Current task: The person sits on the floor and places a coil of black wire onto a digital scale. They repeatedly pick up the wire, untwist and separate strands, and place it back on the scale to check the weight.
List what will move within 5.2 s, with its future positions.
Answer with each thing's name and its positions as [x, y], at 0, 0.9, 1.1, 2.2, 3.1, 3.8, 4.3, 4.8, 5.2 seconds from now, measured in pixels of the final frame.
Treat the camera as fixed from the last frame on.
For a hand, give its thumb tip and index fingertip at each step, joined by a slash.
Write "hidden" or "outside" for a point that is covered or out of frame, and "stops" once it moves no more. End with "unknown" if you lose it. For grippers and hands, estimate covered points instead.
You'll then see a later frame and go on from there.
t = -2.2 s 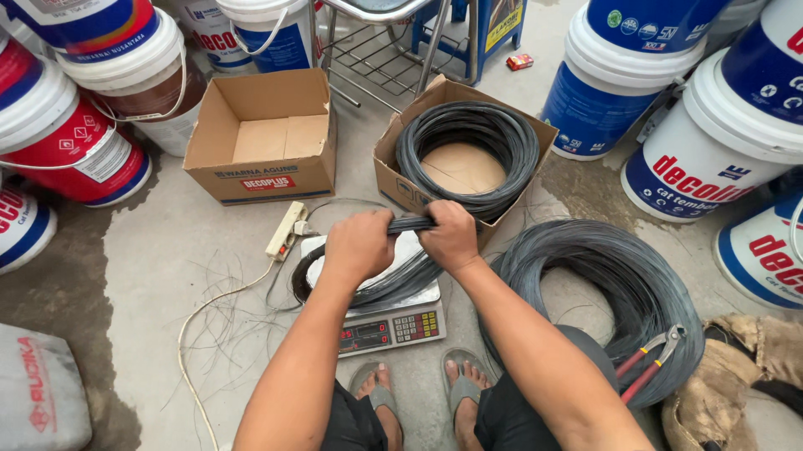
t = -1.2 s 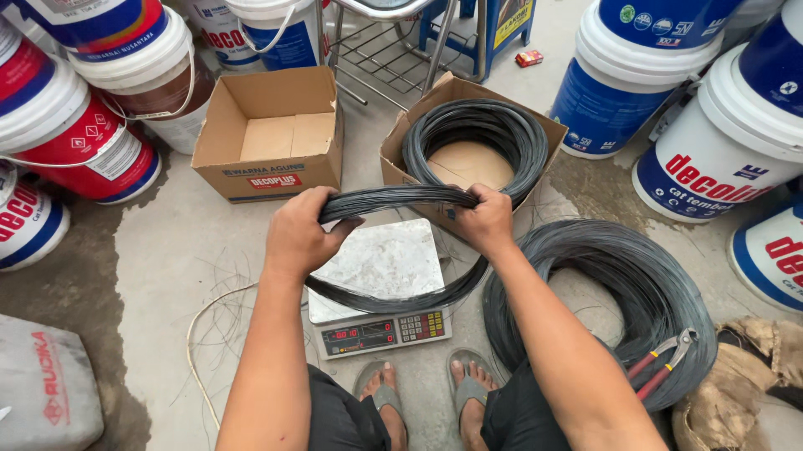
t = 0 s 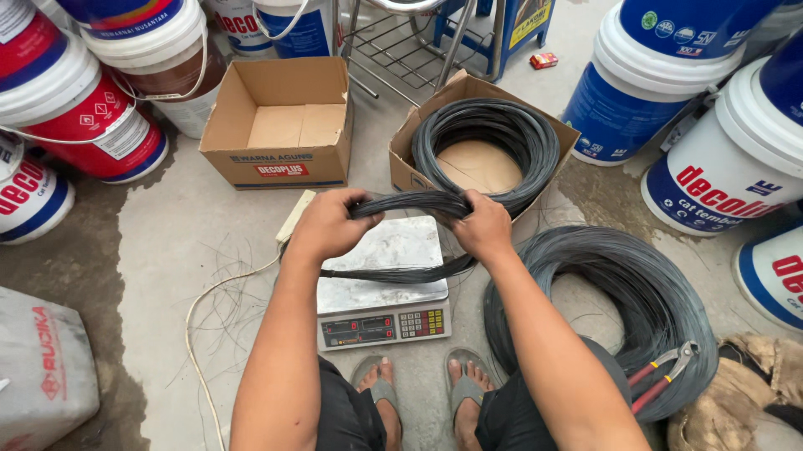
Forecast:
small coil of black wire: [389, 237] [375, 256] [372, 255] [348, 263] [224, 404] [213, 401] [206, 403] [201, 412] [218, 413]
short thin tie wire: hidden hidden hidden hidden hidden hidden [276, 299] [257, 290] [206, 258]
left hand: [377, 221]/[379, 213] [395, 224]/[378, 233] [379, 220]/[364, 231] [328, 231]/[311, 235] [176, 377]/[171, 393] [180, 352]/[183, 367] [166, 366]/[169, 384] [161, 370]/[165, 390] [204, 371]/[204, 388]
right hand: [441, 212]/[459, 206] [407, 232]/[424, 219] [419, 236]/[432, 218] [394, 214]/[407, 217] [240, 350]/[261, 338] [269, 305]/[275, 295] [277, 307]/[279, 306] [260, 294]/[257, 295] [204, 259]/[201, 257]

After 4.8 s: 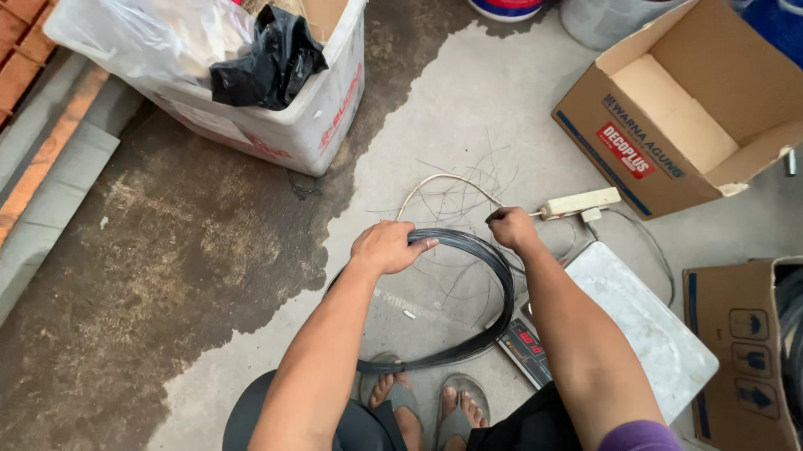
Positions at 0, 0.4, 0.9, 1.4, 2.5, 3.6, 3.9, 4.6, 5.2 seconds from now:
small coil of black wire: [420, 301] [450, 336] [458, 345] [455, 343] [482, 339] [782, 426] [783, 417] [802, 426] [743, 386]
short thin tie wire: [492, 218] [529, 178] [573, 148] [524, 167] [583, 155] outside outside [792, 386] [772, 358]
left hand: [431, 241]/[408, 248] [484, 302]/[450, 298] [503, 333]/[467, 321] [505, 330]/[471, 319] [545, 343]/[508, 315] outside outside outside outside/[791, 360]
right hand: [491, 224]/[487, 220] [529, 178]/[526, 171] [580, 157]/[572, 139] [531, 174]/[522, 165] [596, 166]/[585, 152] outside outside [792, 399]/[782, 382] [771, 363]/[756, 361]

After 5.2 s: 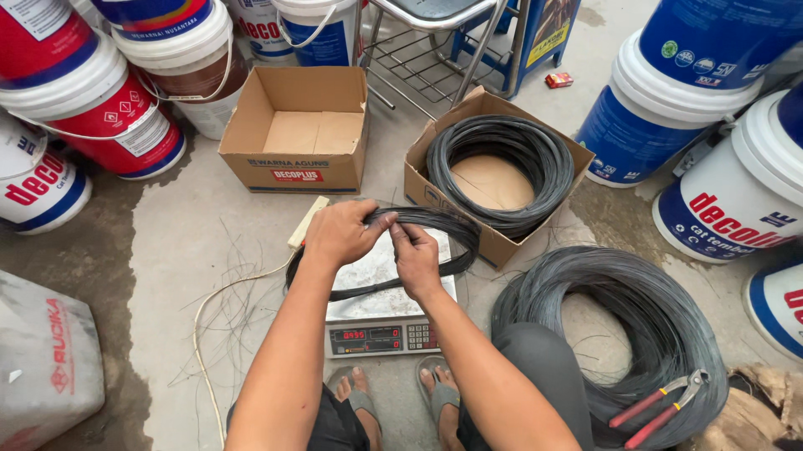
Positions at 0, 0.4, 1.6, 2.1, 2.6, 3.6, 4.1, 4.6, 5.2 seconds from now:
small coil of black wire: [384, 252] [385, 254] [371, 260] [374, 262] [373, 264] [379, 261] [378, 260] [380, 264] [381, 266]
short thin tie wire: [393, 223] [385, 224] [393, 221] [391, 217] [388, 223] [394, 233] stops
left hand: [394, 216]/[373, 223] [387, 210]/[370, 226] [382, 220]/[386, 227] [385, 219]/[382, 241] [381, 219]/[388, 223] [393, 227]/[391, 233] [385, 221]/[385, 237] [389, 221]/[378, 244] [388, 224]/[380, 248]
right hand: [395, 225]/[390, 231] [386, 228]/[383, 226] [404, 227]/[399, 222] [393, 213]/[398, 214] [397, 226]/[391, 226] [397, 241]/[393, 244] [396, 248]/[394, 247] [395, 252]/[392, 260] [394, 232]/[390, 242]

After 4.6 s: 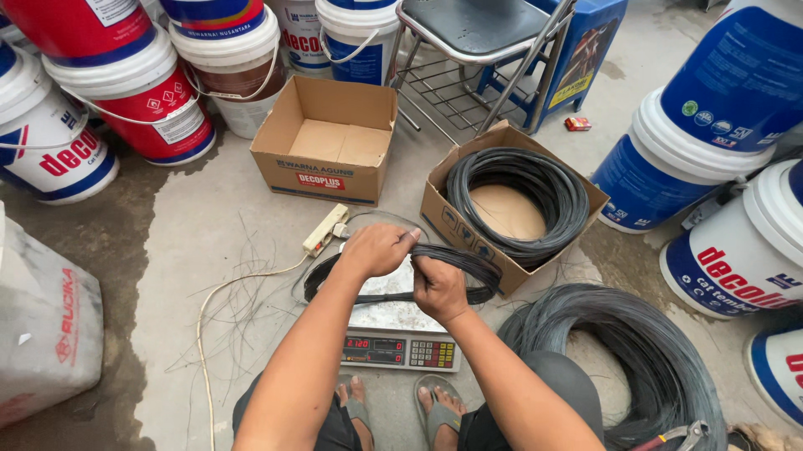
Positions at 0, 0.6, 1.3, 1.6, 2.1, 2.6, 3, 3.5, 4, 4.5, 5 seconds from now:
short thin tie wire: [413, 253] [414, 250] [417, 243] [422, 239] hidden hidden hidden hidden hidden hidden hidden
left hand: [418, 231]/[402, 253] [418, 234]/[405, 256] [413, 230]/[414, 231] [417, 237]/[424, 231] [425, 246]/[419, 240] [426, 258]/[415, 248] [421, 261]/[418, 242] [413, 256]/[421, 239] [419, 252]/[418, 246] [422, 252]/[424, 243] [422, 251]/[424, 235]
right hand: [417, 263]/[413, 270] [417, 244]/[412, 253] [418, 279]/[420, 274] [420, 253]/[421, 230] [417, 258]/[418, 242] [424, 261]/[422, 251] [414, 275]/[419, 250] [424, 258]/[425, 247] [426, 256]/[427, 245] stops

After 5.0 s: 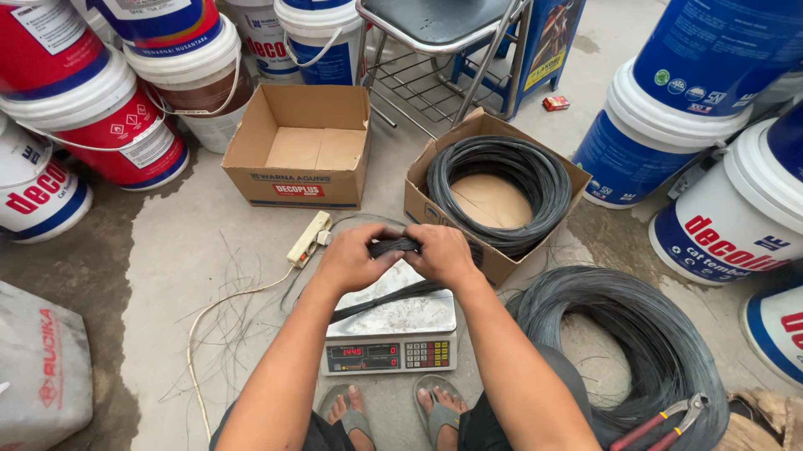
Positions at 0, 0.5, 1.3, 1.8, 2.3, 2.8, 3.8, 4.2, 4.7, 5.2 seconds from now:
small coil of black wire: [391, 272] [387, 275] [384, 262] [380, 270] stops
left hand: [398, 254]/[399, 238] [407, 241]/[406, 237] [408, 250]/[408, 250] [391, 249]/[391, 238] [399, 235]/[393, 236] [394, 238]/[408, 231] [400, 255]/[394, 239] [402, 256]/[401, 237] [399, 251]/[413, 237] [401, 259]/[404, 252]
right hand: [406, 251]/[410, 243] [403, 259]/[407, 248] [415, 238]/[407, 225] [405, 251]/[416, 242] [397, 249]/[422, 249] [408, 252]/[425, 244] [400, 265]/[407, 240] [411, 259]/[418, 243] stops

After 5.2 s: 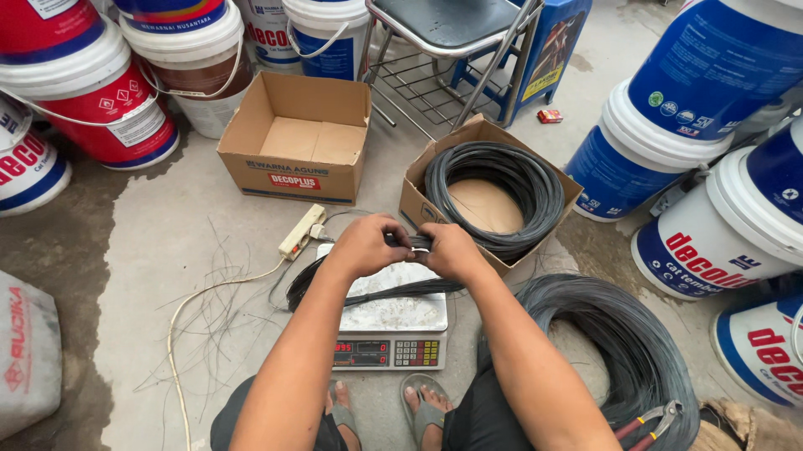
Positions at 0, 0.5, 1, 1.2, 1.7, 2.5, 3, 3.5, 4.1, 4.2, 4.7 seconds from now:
small coil of black wire: [379, 269] [384, 268] [377, 273] [379, 276] [376, 272] [374, 272] [381, 278] [364, 286] [388, 274] [389, 273] [357, 254]
left hand: [406, 254]/[409, 247] [407, 250]/[405, 236] [408, 241]/[406, 234] [408, 249]/[390, 223] [408, 238]/[410, 240] [390, 241]/[394, 233] [398, 253]/[392, 251] [392, 258]/[377, 272] [402, 249]/[390, 253] [401, 249]/[390, 254] [327, 244]/[314, 240]
right hand: [414, 258]/[417, 242] [423, 258]/[415, 244] [419, 247]/[421, 234] [414, 247]/[422, 230] [421, 245]/[423, 235] [412, 248]/[419, 239] [409, 255]/[410, 244] [400, 260]/[405, 249] [406, 254]/[412, 244] [404, 250]/[413, 244] [432, 225]/[441, 213]

